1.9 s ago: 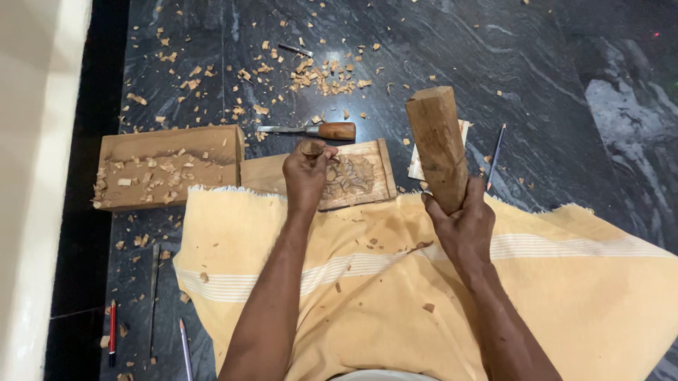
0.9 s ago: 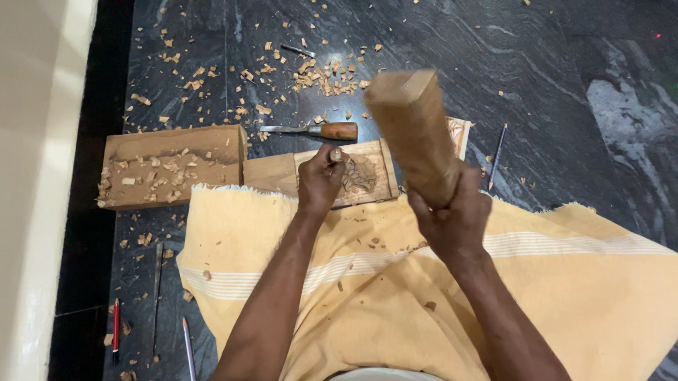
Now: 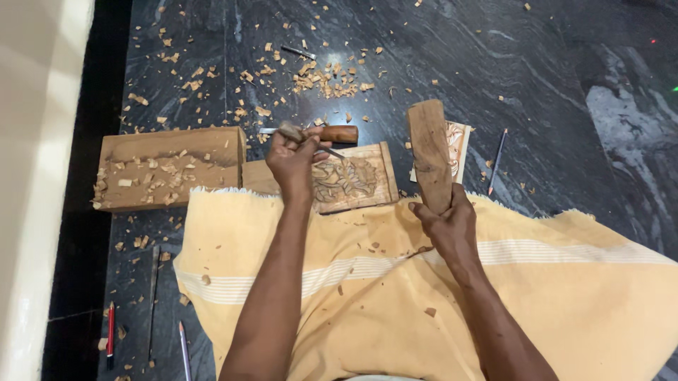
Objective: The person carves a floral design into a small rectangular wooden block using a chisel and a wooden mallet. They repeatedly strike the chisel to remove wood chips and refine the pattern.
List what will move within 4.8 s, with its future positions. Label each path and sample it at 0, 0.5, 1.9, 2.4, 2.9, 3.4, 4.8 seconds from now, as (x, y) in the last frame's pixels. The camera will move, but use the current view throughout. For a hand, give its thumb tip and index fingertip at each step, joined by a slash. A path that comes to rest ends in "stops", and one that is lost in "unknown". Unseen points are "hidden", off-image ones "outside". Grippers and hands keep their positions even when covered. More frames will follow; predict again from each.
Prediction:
wooden mallet: (431, 157) (433, 156) (433, 159) (475, 128) (521, 92) (485, 63) (462, 152)
narrow chisel with dull brown handle: (309, 142) (328, 119) (348, 133) (352, 131) (355, 130) (358, 133) (336, 127)
left hand: (315, 135)/(303, 132) (330, 111)/(330, 101) (363, 134)/(357, 128) (369, 139)/(358, 133) (368, 139)/(359, 129) (370, 144)/(361, 136) (342, 120)/(342, 115)
right hand: (413, 205)/(435, 194) (414, 204)/(433, 196) (415, 205)/(432, 194) (440, 183)/(467, 174) (467, 162)/(501, 145) (436, 126)/(459, 109) (436, 201)/(454, 188)

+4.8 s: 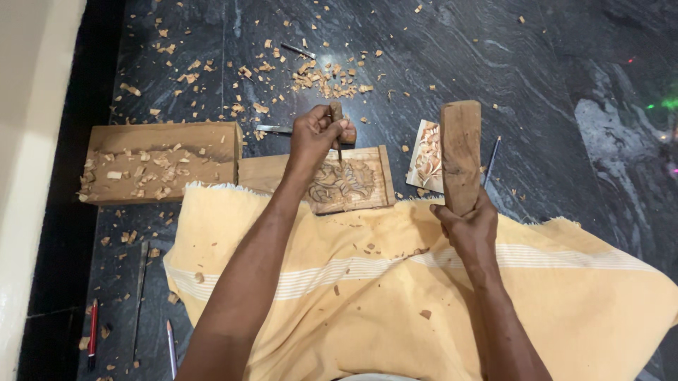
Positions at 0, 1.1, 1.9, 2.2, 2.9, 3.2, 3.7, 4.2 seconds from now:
wooden mallet: (461, 158) (462, 157) (411, 93) (387, 130) (467, 143) (614, 103) (454, 136) (534, 102)
narrow chisel with dull brown handle: (338, 129) (347, 134) (348, 139) (356, 142) (353, 133) (360, 137) (338, 128) (350, 132)
left hand: (344, 123)/(345, 118) (354, 132)/(357, 131) (352, 144)/(356, 131) (359, 148)/(365, 142) (356, 139)/(362, 130) (362, 145)/(369, 126) (348, 124)/(350, 120) (360, 138)/(357, 137)
right hand: (435, 205)/(452, 193) (436, 205)/(454, 190) (419, 142)/(448, 123) (421, 174)/(428, 150) (440, 195)/(467, 180) (516, 111)/(556, 118) (431, 188)/(456, 170) (471, 167)/(505, 140)

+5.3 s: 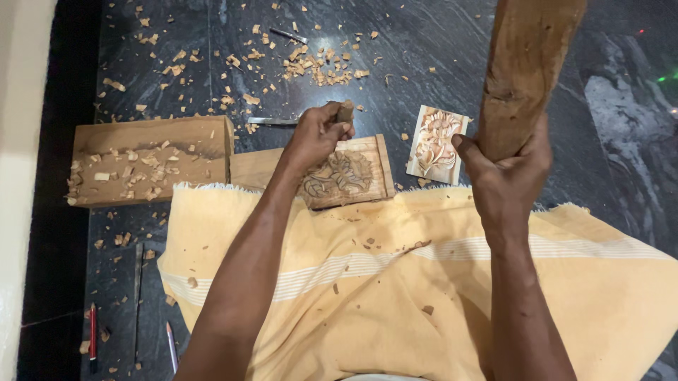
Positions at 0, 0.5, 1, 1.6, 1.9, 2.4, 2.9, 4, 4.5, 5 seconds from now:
wooden mallet: (525, 72) (548, 64) (471, 108) (472, 102) (456, 96) (441, 118) (456, 127) (459, 88) (461, 60) (440, 124)
narrow chisel with dull brown handle: (343, 121) (356, 131) (339, 118) (348, 125) (352, 125) (328, 114) (338, 121) (338, 121) (351, 120) (331, 117)
left hand: (347, 126)/(353, 120) (356, 138)/(365, 122) (345, 129)/(347, 125) (348, 133)/(354, 125) (352, 136)/(356, 128) (331, 121)/(336, 110) (350, 117)/(344, 115) (349, 120)/(346, 121) (357, 128)/(357, 119) (340, 118)/(341, 113)
right hand: (459, 136)/(503, 105) (458, 130)/(500, 114) (442, 168)/(473, 149) (442, 162)/(475, 146) (420, 155)/(440, 142) (428, 174)/(457, 159) (435, 182)/(466, 166) (435, 156)/(464, 137) (419, 128)/(443, 102) (426, 180)/(454, 159)

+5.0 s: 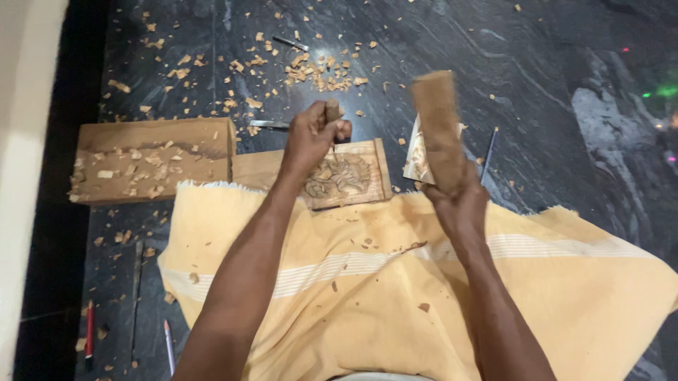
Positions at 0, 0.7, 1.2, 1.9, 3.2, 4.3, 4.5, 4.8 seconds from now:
wooden mallet: (440, 131) (476, 106) (391, 134) (424, 153) (416, 145) (421, 151) (425, 147) (425, 146)
narrow chisel with dull brown handle: (333, 123) (348, 128) (351, 136) (313, 130) (328, 149) (303, 145) (315, 150) (317, 147)
left hand: (341, 125)/(342, 120) (353, 133)/(351, 131) (358, 145)/(360, 135) (322, 129)/(313, 107) (338, 155)/(344, 141) (308, 140)/(306, 140) (326, 148)/(322, 146) (329, 149)/(327, 146)
right hand: (426, 186)/(453, 165) (440, 167)/(471, 146) (417, 182)/(431, 164) (421, 205)/(445, 189) (415, 196)/(447, 180) stops

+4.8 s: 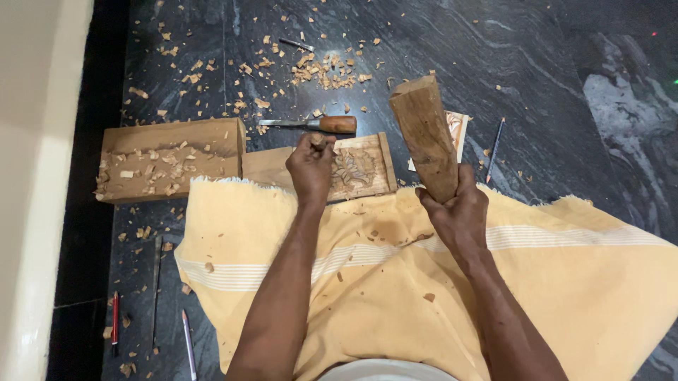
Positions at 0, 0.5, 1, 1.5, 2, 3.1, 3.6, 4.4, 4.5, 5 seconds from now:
wooden mallet: (426, 139) (402, 138) (410, 134) (438, 141) (421, 156) (407, 174) stops
narrow chisel with dull brown handle: (320, 143) (342, 151) (294, 123) (310, 133) (298, 121) (299, 124) (301, 126) (302, 123) (302, 123) (310, 127)
left hand: (332, 144)/(329, 142) (343, 154)/(341, 147) (305, 120)/(303, 121) (323, 135)/(321, 129) (298, 115)/(298, 113) (297, 114)/(294, 113) (300, 118)/(299, 114) (301, 117)/(300, 112) (301, 117)/(300, 111) (306, 118)/(304, 116)
right hand: (419, 191)/(446, 177) (403, 177)/(426, 156) (420, 184)/(442, 167) (422, 191)/(446, 178) (397, 202)/(409, 195) (394, 202)/(399, 203) stops

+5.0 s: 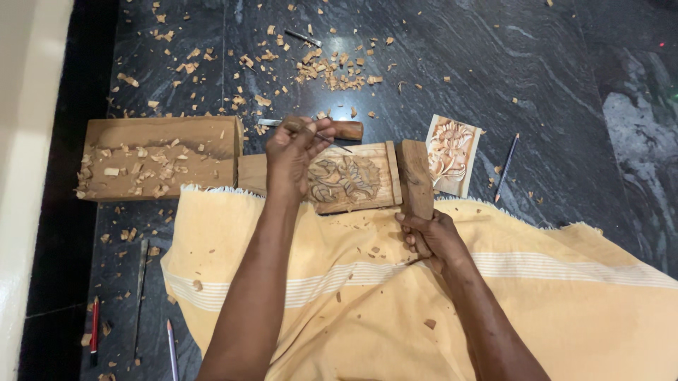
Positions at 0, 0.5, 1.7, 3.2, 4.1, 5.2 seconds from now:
wooden mallet: (417, 186) (416, 190) (477, 32) (475, 116) (427, 128) (454, 180)
narrow chisel with dull brown handle: (317, 134) (325, 140) (337, 132) (327, 144) (327, 138) (333, 151)
left hand: (313, 124)/(311, 122) (327, 116)/(325, 114) (348, 124)/(349, 122) (334, 129)/(335, 130) (333, 133)/(335, 138) (340, 150)/(331, 146)
right hand: (399, 217)/(407, 219) (398, 220)/(406, 220) (430, 70)/(477, 33) (439, 185)/(470, 164) (433, 191)/(458, 169) (439, 234)/(464, 218)

